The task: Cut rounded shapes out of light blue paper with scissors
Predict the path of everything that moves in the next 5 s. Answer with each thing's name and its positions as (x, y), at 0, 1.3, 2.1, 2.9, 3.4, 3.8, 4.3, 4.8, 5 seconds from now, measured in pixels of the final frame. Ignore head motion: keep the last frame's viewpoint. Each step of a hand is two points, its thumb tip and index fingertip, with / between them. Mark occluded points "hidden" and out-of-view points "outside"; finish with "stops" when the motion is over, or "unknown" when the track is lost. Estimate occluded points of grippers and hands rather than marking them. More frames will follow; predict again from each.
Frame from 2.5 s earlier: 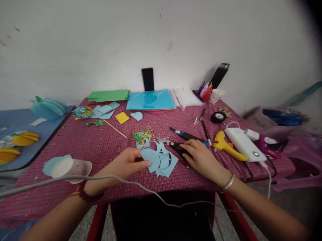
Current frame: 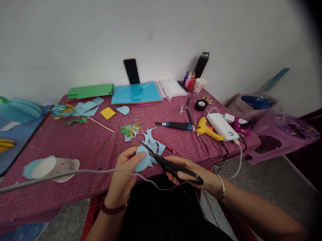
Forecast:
black-handled scissors: (169, 165) (165, 163) (165, 163) (169, 164) (171, 163) (172, 162) (176, 161) (172, 155) (169, 141)
folded light blue paper circle template: (142, 159) (143, 157) (143, 157) (143, 158) (144, 161) (145, 162) (144, 162) (140, 157) (134, 142)
light blue rounded paper piece: (141, 157) (142, 156) (142, 156) (143, 157) (144, 160) (145, 160) (144, 161) (140, 157) (134, 142)
left hand: (148, 153)/(146, 154) (148, 149)/(145, 152) (147, 150)/(145, 153) (150, 152)/(148, 153) (152, 155)/(150, 156) (152, 156)/(150, 156) (150, 156)/(149, 157) (144, 150)/(142, 150) (131, 136)/(138, 136)
right hand: (178, 176)/(160, 162) (172, 178)/(157, 161) (173, 176)/(159, 161) (177, 176)/(162, 163) (178, 176)/(164, 161) (180, 174)/(165, 161) (181, 173)/(166, 157) (177, 167)/(168, 146) (177, 149)/(171, 136)

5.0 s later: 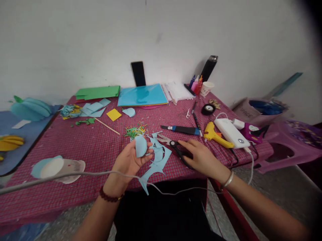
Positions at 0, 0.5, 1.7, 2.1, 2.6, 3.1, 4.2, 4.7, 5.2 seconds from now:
black-handled scissors: (176, 147) (174, 155) stops
folded light blue paper circle template: (141, 146) (134, 139) (143, 126) (147, 128) (147, 126) (147, 129) (151, 125) (151, 126) (153, 122)
light blue rounded paper piece: (141, 146) (135, 139) (124, 128) (122, 106) (131, 113) (132, 113) (110, 102) (129, 113) (132, 112)
left hand: (138, 140)/(144, 140) (128, 132)/(137, 130) (126, 128)/(126, 131) (124, 108)/(122, 109) (133, 116)/(131, 114) (132, 116)/(131, 114) (109, 102)/(111, 102) (130, 112)/(128, 115) (128, 114)/(132, 112)
right hand: (184, 155)/(177, 141) (152, 143)/(150, 139) (145, 125)/(150, 130) (149, 126)/(152, 131) (150, 126)/(153, 130) (150, 127)/(154, 132) (154, 123)/(157, 129) (154, 124)/(156, 129) (155, 121)/(158, 126)

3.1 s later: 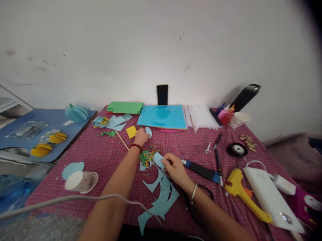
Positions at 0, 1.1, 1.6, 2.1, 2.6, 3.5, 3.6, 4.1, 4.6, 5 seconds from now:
folded light blue paper circle template: (158, 159) (164, 156) (163, 156) (166, 153) (166, 154) (169, 149) (170, 148) (174, 147) (178, 150) (175, 155)
light blue rounded paper piece: (148, 132) (130, 125) (146, 132) (148, 136) (152, 133) stops
light blue rectangular paper sheet: (127, 117) (127, 117) (127, 117) (127, 117) (127, 117) (128, 114) (127, 114) (141, 109) (156, 136) (150, 153)
left hand: (148, 135)/(148, 133) (130, 125)/(131, 125) (147, 132)/(144, 134) (144, 137)/(148, 136) (151, 131)/(150, 135) (130, 118)/(126, 115) (128, 117)/(127, 116) (142, 105)/(139, 105) (160, 129)/(159, 127) (150, 147)/(149, 134)
right hand: (162, 159)/(165, 165) (167, 155)/(168, 162) (166, 155)/(168, 162) (168, 153)/(170, 159) (169, 153)/(170, 160) (171, 149)/(172, 154) (173, 147)/(173, 151) (176, 146)/(177, 151) (179, 146)/(180, 155) (174, 148)/(175, 160)

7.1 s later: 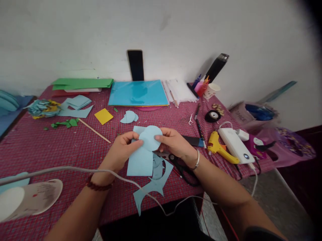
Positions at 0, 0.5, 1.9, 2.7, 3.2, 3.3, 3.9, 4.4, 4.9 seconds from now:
folded light blue paper circle template: (151, 138) (150, 144) (160, 132) (159, 133) (156, 136) (155, 136) (154, 133) (148, 145) (146, 154)
light blue rectangular paper sheet: (141, 155) (142, 159) (135, 137) (151, 148) (165, 155) (166, 154) (157, 145) (153, 148) (148, 150)
left hand: (145, 141)/(141, 143) (148, 142)/(147, 149) (134, 144)/(132, 145) (143, 142)/(143, 151) (156, 151)/(152, 154) (157, 150)/(153, 153) (149, 141)/(148, 144) (153, 146)/(151, 144) (144, 141)/(137, 147)
right hand: (153, 138)/(152, 139) (151, 140)/(150, 143) (164, 133)/(164, 136) (162, 135)/(163, 137) (159, 137)/(160, 141) (158, 137)/(159, 141) (157, 132)/(160, 137) (152, 144)/(156, 148) (148, 153)/(152, 156)

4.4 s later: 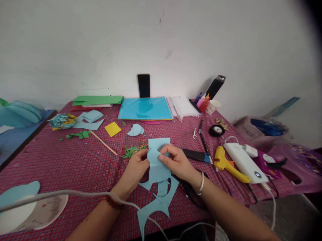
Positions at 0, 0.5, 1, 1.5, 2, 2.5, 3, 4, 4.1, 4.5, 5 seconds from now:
folded light blue paper circle template: (155, 157) (152, 166) (156, 158) (166, 146) (169, 143) (171, 143) (165, 143) (167, 145) (161, 148) (154, 148) hidden
light blue rectangular paper sheet: (159, 161) (155, 162) (149, 154) (152, 154) (140, 146) (151, 136) (160, 153) (153, 148) (153, 148) (153, 149) (158, 152)
left hand: (159, 158)/(158, 156) (150, 154)/(143, 159) (146, 151)/(141, 158) (152, 154)/(147, 152) (130, 141)/(132, 145) (141, 154)/(150, 150) (150, 156)/(151, 150) (150, 155)/(148, 148) (151, 155)/(151, 152) (150, 150)/(150, 154) (153, 155)/(149, 162)
right hand: (159, 156)/(162, 160) (155, 165)/(158, 168) (162, 157)/(163, 161) (169, 145)/(170, 150) (171, 143)/(173, 147) (174, 144)/(173, 145) (168, 143)/(170, 146) (172, 143)/(172, 143) (170, 147)/(167, 146) (168, 148)/(162, 141) (165, 142)/(165, 150)

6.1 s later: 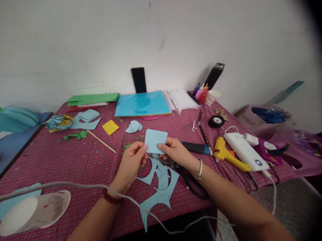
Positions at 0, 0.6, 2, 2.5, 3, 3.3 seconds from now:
light blue rectangular paper sheet: (155, 141) (151, 139) (71, 142) (71, 142) (73, 141) (68, 130)

